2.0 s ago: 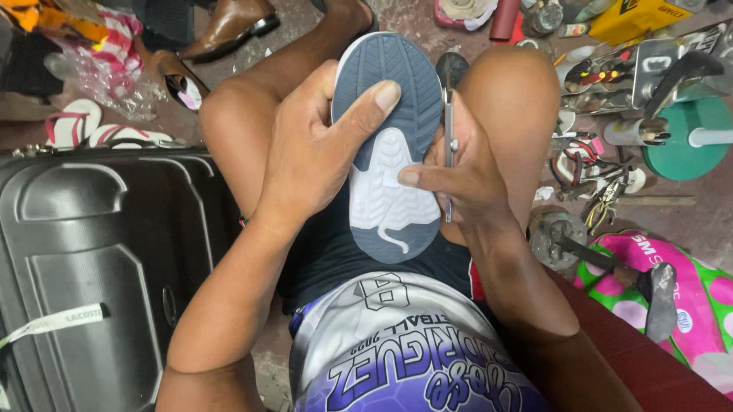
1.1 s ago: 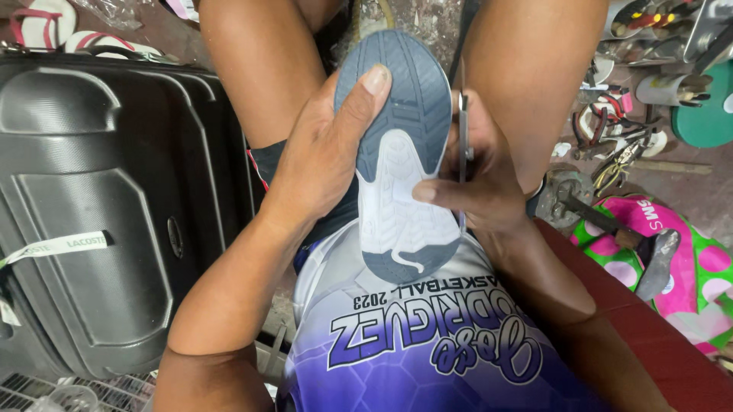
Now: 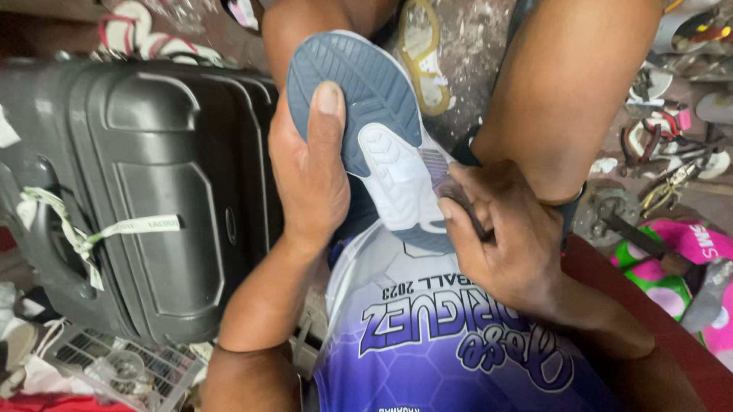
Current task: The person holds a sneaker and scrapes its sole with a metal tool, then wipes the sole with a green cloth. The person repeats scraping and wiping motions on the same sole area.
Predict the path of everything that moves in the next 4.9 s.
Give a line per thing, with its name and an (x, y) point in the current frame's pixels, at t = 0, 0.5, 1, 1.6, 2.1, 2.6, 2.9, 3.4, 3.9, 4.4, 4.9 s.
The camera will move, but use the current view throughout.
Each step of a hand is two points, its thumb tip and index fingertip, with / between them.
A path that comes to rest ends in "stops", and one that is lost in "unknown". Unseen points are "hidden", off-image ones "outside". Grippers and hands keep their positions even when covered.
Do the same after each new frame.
white sneaker with blue-gray sole: (384, 147) (458, 82) (425, 60) (405, 65) (406, 71) (411, 71) (414, 66) (418, 64) stops
metal utility knife: (456, 197) (503, 129) (483, 82) (451, 99) (446, 101) (448, 104) (449, 94) (446, 97) (455, 91) (451, 97) (448, 99)
left hand: (326, 95)/(351, 90) (362, 48)/(389, 29) (326, 36)/(354, 28) (309, 50)/(327, 24) (315, 68)/(330, 41) (320, 72)/(333, 44) (328, 65)/(343, 44) (325, 53)/(349, 37) (336, 59)/(347, 33) (339, 52)/(349, 26) (339, 46)/(355, 30)
right hand: (445, 203)/(460, 169) (503, 128)/(524, 103) (484, 86)/(491, 56) (451, 106)/(460, 71) (448, 110)/(454, 70) (445, 108)/(450, 68) (446, 100)/(453, 56) (446, 110)/(448, 61) (458, 97)/(461, 51) (458, 109)/(457, 57) (462, 115)/(458, 67)

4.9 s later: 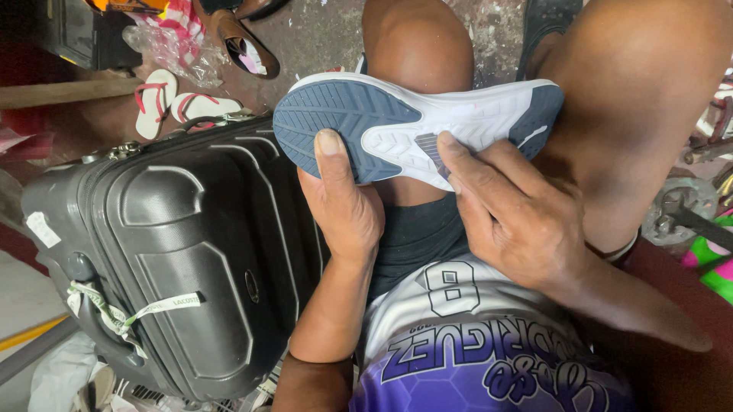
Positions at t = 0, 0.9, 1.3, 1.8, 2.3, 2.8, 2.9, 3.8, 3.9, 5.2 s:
white sneaker with blue-gray sole: (415, 130) (412, 126) (417, 127) (417, 130) (420, 129) (417, 127) (420, 125) (505, 62) (521, 34) (506, 15)
metal utility knife: (444, 169) (454, 170) (463, 160) (455, 170) (453, 170) (446, 162) (447, 162) (616, 78) (610, 53) (576, 36)
left hand: (325, 136)/(340, 108) (323, 137)/(341, 108) (326, 142)/(341, 107) (330, 145)/(342, 108) (332, 132)/(349, 110) (325, 128)/(341, 100) (325, 128)/(339, 100) outside outside outside
right hand: (463, 180)/(448, 139) (467, 176)/(453, 140) (468, 164)/(465, 125) (467, 176)/(457, 139) (472, 180)/(455, 142) (473, 177)/(448, 145) (472, 173)/(447, 146) (528, 100)/outside (539, 81)/outside (518, 50)/outside

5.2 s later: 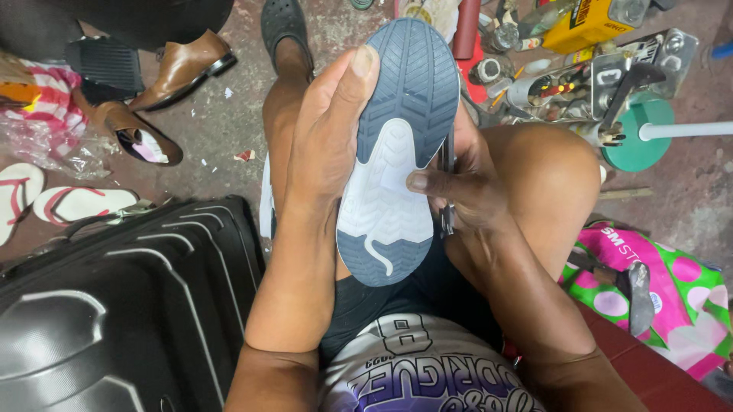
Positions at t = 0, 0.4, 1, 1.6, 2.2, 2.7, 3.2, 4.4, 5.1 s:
white sneaker with blue-gray sole: (395, 154) (382, 161) (382, 167) (353, 195) (364, 174) (361, 178) (372, 186) (380, 183) (373, 186)
metal utility knife: (449, 166) (437, 171) (435, 180) (435, 182) (432, 175) (432, 173) (439, 190) (445, 182) (441, 180)
left hand: (356, 58)/(404, 59) (331, 64)/(379, 66) (342, 74)/(379, 96) (359, 121)/(350, 123) (327, 155)/(322, 131) (393, 217)/(348, 134) (405, 222)/(367, 150) (371, 228)/(324, 128) (363, 225)/(327, 124)
right hand: (409, 182)/(417, 69) (397, 188)/(402, 88) (400, 194)/(397, 96) (419, 158)/(407, 116) (414, 136)/(412, 112) (416, 133)/(404, 109) (429, 141)/(407, 126) (438, 133)/(414, 119) (430, 133)/(412, 121)

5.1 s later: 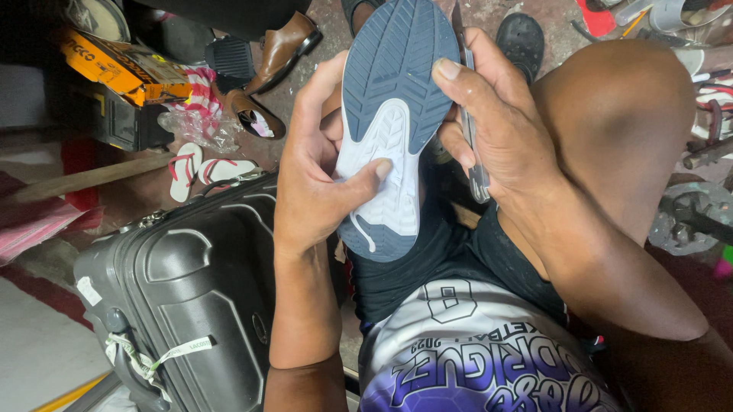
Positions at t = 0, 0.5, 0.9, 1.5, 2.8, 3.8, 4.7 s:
white sneaker with blue-gray sole: (393, 128) (389, 127) (388, 128) (386, 131) (378, 136) (373, 140) (359, 132)
metal utility knife: (468, 118) (471, 117) (469, 119) (460, 115) (451, 122) (445, 125) (421, 133)
left hand: (385, 168)/(344, 69) (380, 165)/(342, 72) (386, 161)/(343, 69) (384, 158)/(345, 78) (380, 161)/(342, 85) (392, 168)/(314, 86) (382, 160)/(320, 67)
right hand: (447, 64)/(435, 58) (444, 71)/(432, 45) (441, 72)/(432, 47) (425, 88)/(436, 55) (423, 82)/(418, 65) (421, 82)/(408, 62) (438, 148)/(406, 110)

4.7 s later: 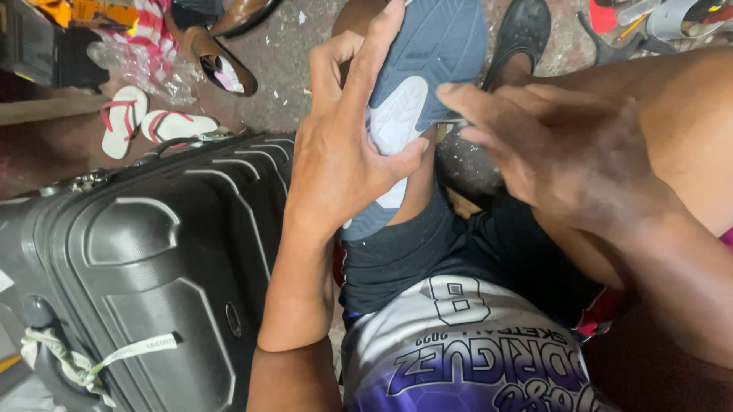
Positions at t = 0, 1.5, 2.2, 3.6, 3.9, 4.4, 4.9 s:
white sneaker with blue-gray sole: (407, 109) (408, 98) (405, 110) (406, 117) stops
metal utility knife: (467, 121) (441, 112) (437, 114) (465, 124) (474, 127) (447, 126) (437, 125)
left hand: (417, 144)/(387, 20) (424, 140)/(393, 14) (426, 147)/(395, 10) (423, 149)/(399, 21) (423, 154)/(404, 39) (425, 151)/(401, 28) (420, 152)/(394, 27)
right hand: (480, 139)/(459, 91) (463, 128)/(446, 101) (457, 137)/(443, 103) (478, 150)/(438, 114) (481, 151)/(442, 115) (470, 140)/(451, 111) (464, 147)/(446, 113)

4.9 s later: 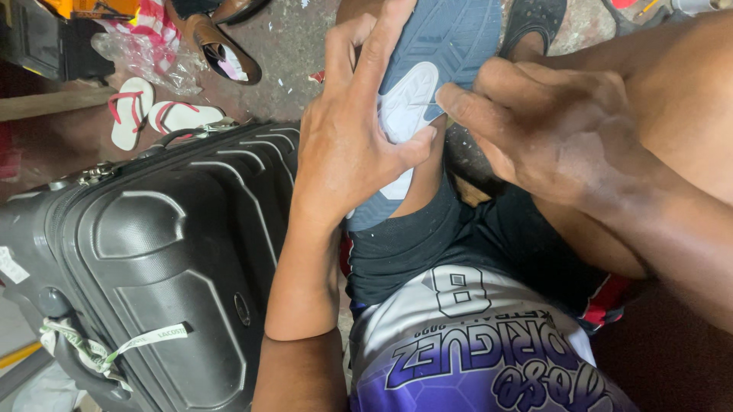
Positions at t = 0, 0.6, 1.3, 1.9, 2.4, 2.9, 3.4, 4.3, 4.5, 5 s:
white sneaker with blue-gray sole: (410, 103) (414, 100) (414, 101) (402, 133) (411, 137) (415, 138) (414, 139) (420, 136) stops
metal utility knife: (441, 105) (435, 104) (512, 74) (455, 151) (452, 147) (451, 138) (452, 139) (461, 140) stops
left hand: (424, 135)/(392, 1) (428, 135)/(397, 9) (424, 137)/(391, 20) (377, 82)/(366, 36) (390, 81)/(385, 41) (393, 77)/(391, 42) (396, 78)/(394, 43) (403, 80)/(397, 48) (405, 80)/(398, 45) (401, 84)/(396, 52)
right hand: (470, 128)/(449, 92) (471, 129)/(443, 90) (500, 81)/(508, 67) (466, 165)/(460, 129) (468, 161)/(451, 131) (471, 160)/(455, 131) (466, 162)/(456, 129) (470, 172)/(467, 132) (476, 170)/(471, 131) (478, 173)/(470, 131)

